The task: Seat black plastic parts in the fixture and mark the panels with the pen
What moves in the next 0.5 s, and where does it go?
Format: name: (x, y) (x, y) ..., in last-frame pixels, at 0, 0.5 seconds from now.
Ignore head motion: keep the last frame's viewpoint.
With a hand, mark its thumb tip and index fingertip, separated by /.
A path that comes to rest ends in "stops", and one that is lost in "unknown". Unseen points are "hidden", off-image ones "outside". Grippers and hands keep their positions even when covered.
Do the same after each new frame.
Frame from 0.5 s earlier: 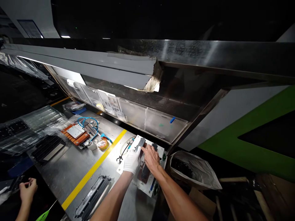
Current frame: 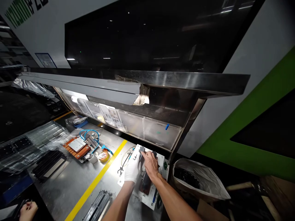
right hand: (147, 158)/(142, 153) (142, 175)/(135, 171)

